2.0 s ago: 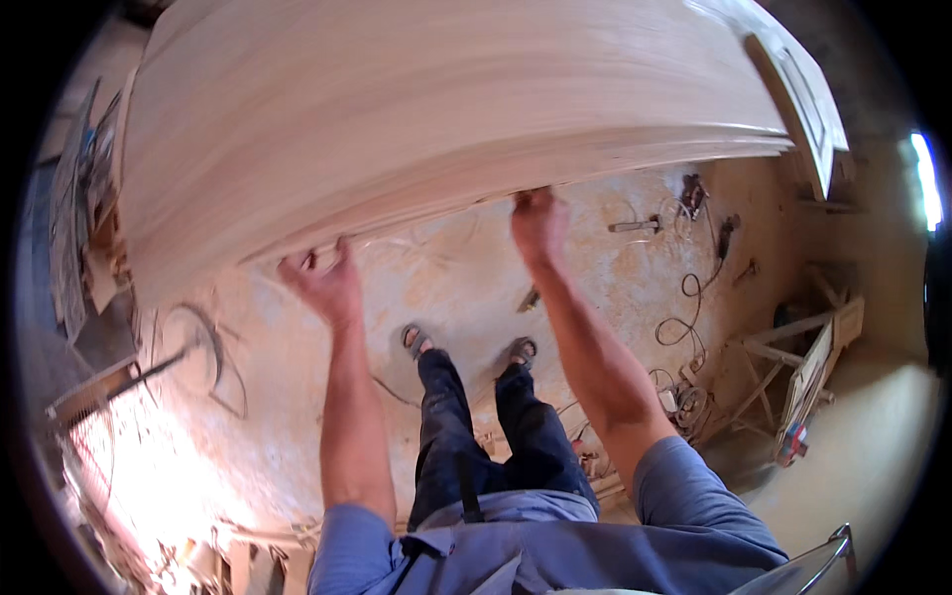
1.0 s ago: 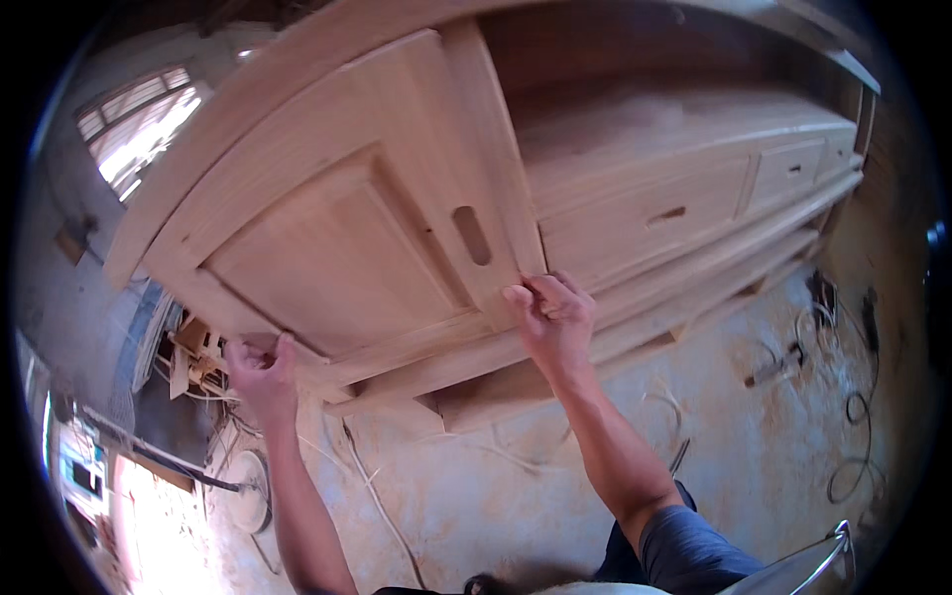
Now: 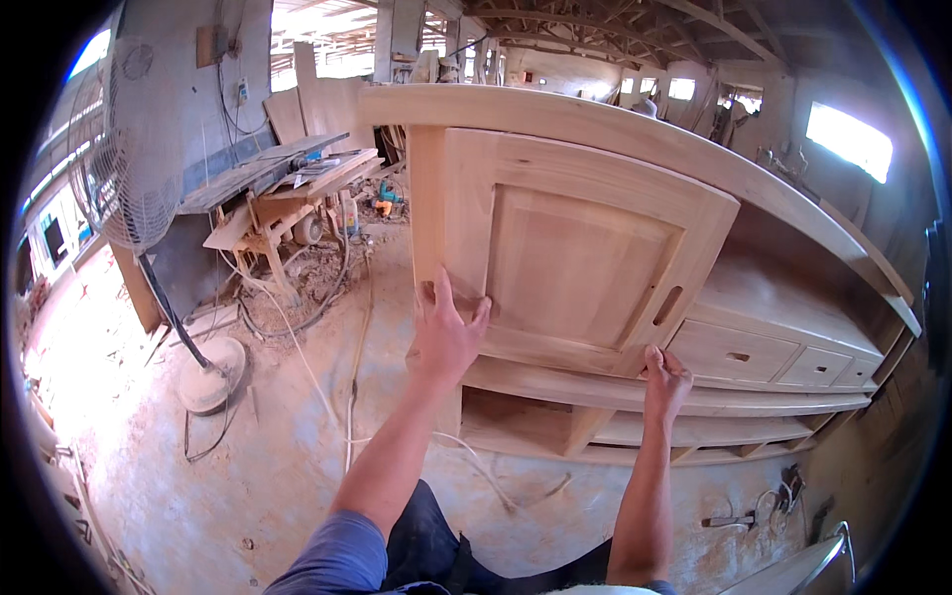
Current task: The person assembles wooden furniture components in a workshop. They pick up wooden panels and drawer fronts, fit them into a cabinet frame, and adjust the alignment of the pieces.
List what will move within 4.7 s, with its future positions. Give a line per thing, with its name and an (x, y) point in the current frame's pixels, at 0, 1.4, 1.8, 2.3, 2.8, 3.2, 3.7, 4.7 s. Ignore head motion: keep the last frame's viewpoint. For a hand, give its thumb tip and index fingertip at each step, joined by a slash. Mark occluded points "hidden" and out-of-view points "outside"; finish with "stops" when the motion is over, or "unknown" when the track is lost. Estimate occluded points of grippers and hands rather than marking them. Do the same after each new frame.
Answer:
wooden cabinet door with slot handle: (573, 268) (605, 258) (574, 259) (510, 233) (520, 238) (559, 250) (536, 250) (566, 264)
left hand: (485, 303)/(439, 267) (460, 335)/(436, 283) (500, 275)/(426, 221) (463, 267)/(391, 210) (472, 270)/(397, 213) (474, 276)/(406, 221) (458, 274)/(400, 233) (488, 280)/(430, 246)
right hand: (652, 348)/(648, 353) (657, 332)/(671, 347) (639, 367)/(643, 360) (596, 420)/(596, 413) (615, 399)/(652, 370) (635, 298)/(698, 281) (618, 312)/(679, 291) (629, 331)/(679, 309)

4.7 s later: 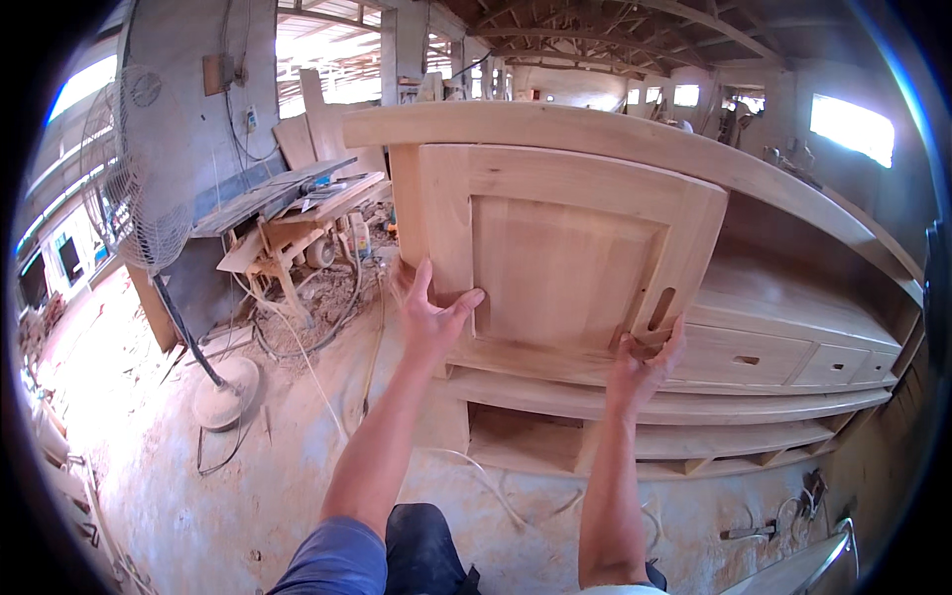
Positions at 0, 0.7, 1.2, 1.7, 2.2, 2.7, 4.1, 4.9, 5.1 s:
wooden cabinet door with slot handle: (558, 275) (542, 304) (521, 343) (317, 404) (277, 241) (335, 103) (409, 139) (370, 132) (368, 133)
left hand: (480, 295)/(424, 264) (463, 309)/(419, 274) (374, 301)/(388, 312) (310, 412)/(341, 423) (287, 272)/(299, 291) (313, 127)/(320, 134) (365, 202)/(369, 205) (368, 243)/(372, 246) (367, 241)/(370, 244)
right hand: (628, 341)/(680, 315) (649, 347)/(659, 339) (704, 362)/(715, 370) (213, 308)/(290, 270) (257, 155)/(281, 151) (350, 72)/(355, 72) (425, 120)/(429, 122) (375, 127)/(374, 130) (368, 130)/(366, 133)

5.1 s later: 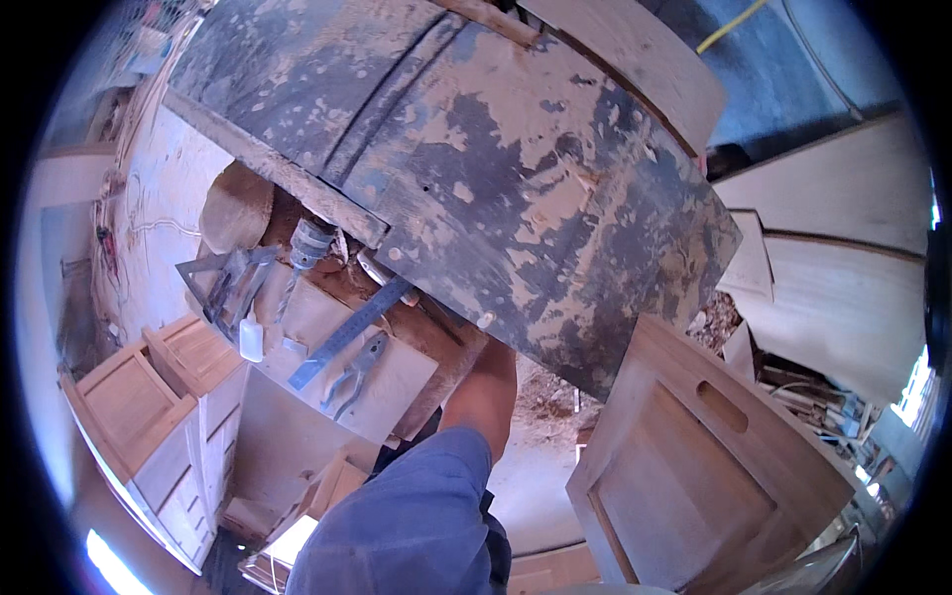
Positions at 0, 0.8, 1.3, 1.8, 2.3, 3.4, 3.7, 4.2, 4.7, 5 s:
wooden cabinet door with slot handle: (681, 488) (724, 443) (725, 432) (716, 448) (665, 476) (534, 245) (489, 205) (324, 92) (253, 33) (549, 194)
left hand: (494, 296)/(496, 298) (487, 269)/(486, 272) (485, 278)/(485, 276) (492, 278)/(496, 274) (611, 484)/(593, 437) (660, 350)/(589, 336) (654, 324)/(558, 299) (584, 217)/(442, 180) (490, 137)/(371, 83) (660, 318)/(593, 292)
right hand: (670, 503)/(701, 477) (698, 477)/(724, 444) (701, 476)/(724, 441) (721, 508)/(743, 468) (739, 543)/(760, 501) (715, 503)/(762, 393) (700, 489)/(751, 343) (444, 262)/outside outside (769, 494)/(839, 334)

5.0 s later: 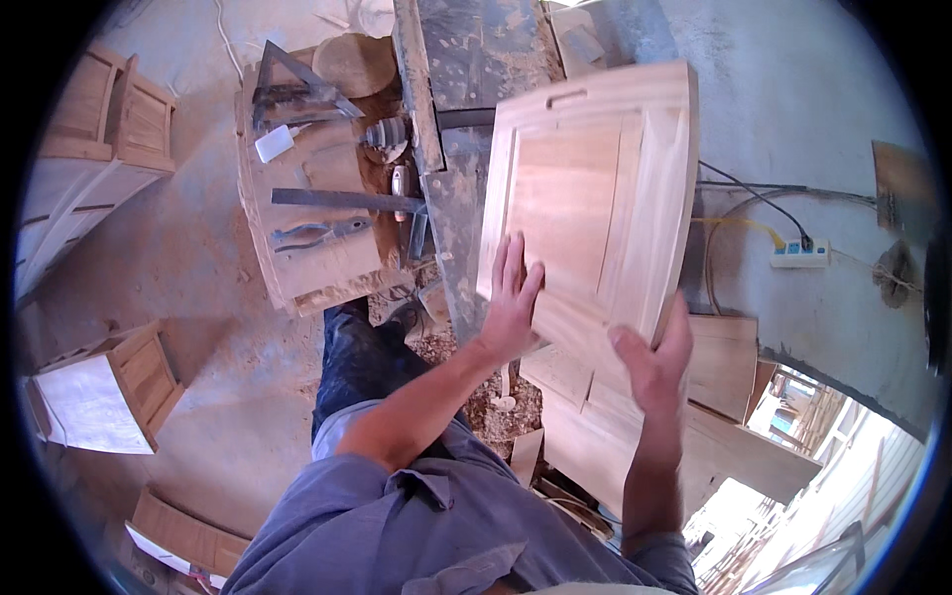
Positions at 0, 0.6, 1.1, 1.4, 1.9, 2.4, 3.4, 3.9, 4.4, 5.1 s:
wooden cabinet door with slot handle: (568, 211) (554, 241) (555, 195) (557, 160) (559, 76) (583, 82) (546, 247) (550, 217) (552, 205) (555, 173)
left hand: (544, 313)/(545, 260) (533, 350)/(535, 292) (554, 305)/(538, 248) (556, 277)/(540, 215) (545, 192)/(546, 128) (550, 186)/(558, 127) (535, 348)/(528, 299) (530, 320)/(529, 272) (532, 306)/(530, 262) (548, 282)/(533, 229)
right hand: (620, 325)/(646, 282) (606, 351)/(627, 312) (612, 295)/(635, 255) (619, 254)/(639, 215) (631, 118)/(641, 100) (653, 141)/(663, 118) (598, 358)/(621, 320) (604, 321)/(628, 284) (607, 306)/(631, 271) (615, 265)/(635, 226)

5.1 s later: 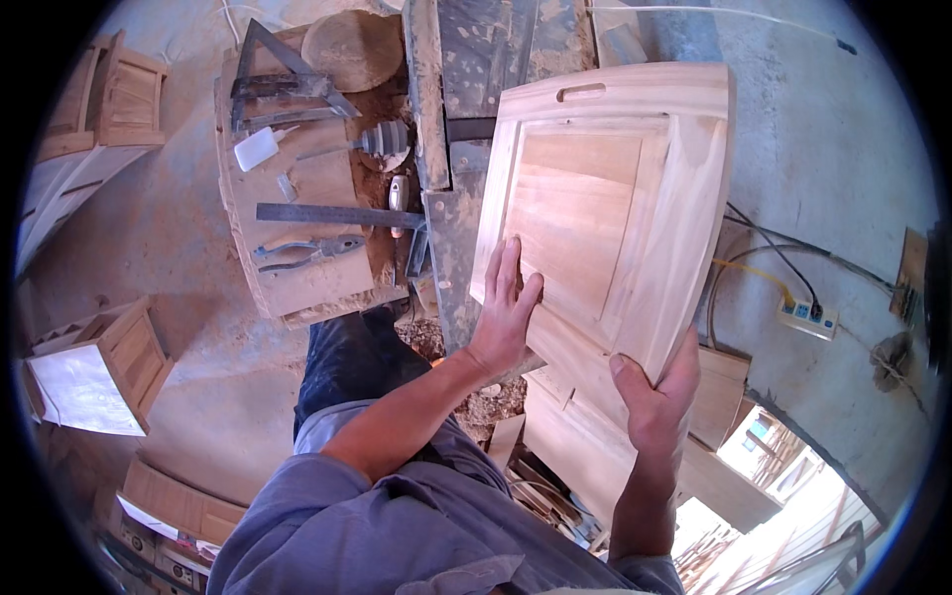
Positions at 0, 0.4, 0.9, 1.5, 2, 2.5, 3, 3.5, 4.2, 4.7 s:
wooden cabinet door with slot handle: (577, 220) (589, 167) (596, 85) (599, 39) (599, 30) (600, 26) (603, 19) (602, 5) (373, 344) (215, 489)
left hand: (550, 323)/(543, 275) (554, 291)/(557, 227) (561, 217)/(572, 142) (567, 160)/(579, 88) (575, 146)/(579, 76) (583, 144)/(582, 71) (580, 134)/(582, 65) (563, 117)/(565, 48) (309, 553)/(278, 506) outside/(182, 584)
right hand: (625, 358)/(655, 310) (646, 301)/(678, 254) (683, 179)/(695, 149) (695, 104)/(699, 87) (695, 87)/(695, 69) (694, 78)/(696, 66) (695, 70)/(693, 58) (691, 63)/(692, 49) (491, 380)/(466, 357) (360, 438)/(332, 424)

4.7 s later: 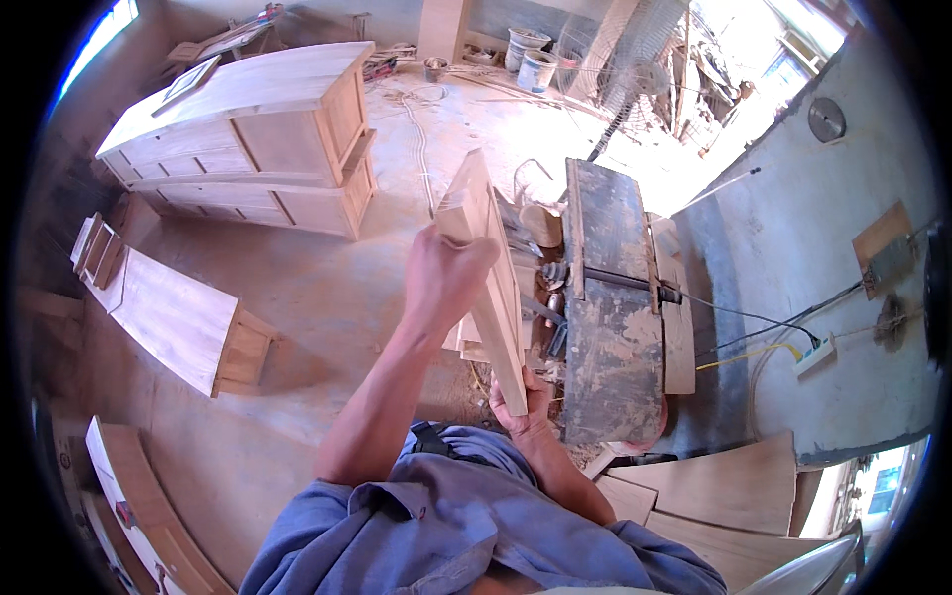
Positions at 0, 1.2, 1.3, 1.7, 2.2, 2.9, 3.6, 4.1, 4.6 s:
wooden cabinet door with slot handle: (491, 283) (364, 287) (371, 291) (340, 325) (346, 274) (338, 260) (554, 304) (627, 316) (621, 311)
left hand: (484, 245)/(480, 248) (355, 303)/(331, 259) (313, 326)/(314, 280) (280, 338)/(295, 340) (343, 317)/(374, 315) (340, 306)/(369, 317) (547, 296)/(544, 264) (656, 311)/(648, 291) (653, 305)/(643, 280)
right hand: (530, 370)/(514, 359) (420, 372)/(404, 379) (434, 371)/(423, 368) (424, 366)/(429, 307) (317, 273)/(346, 217) (312, 224)/(316, 197) (546, 400)/(562, 392) (577, 379)/(608, 366) (569, 370)/(601, 359)

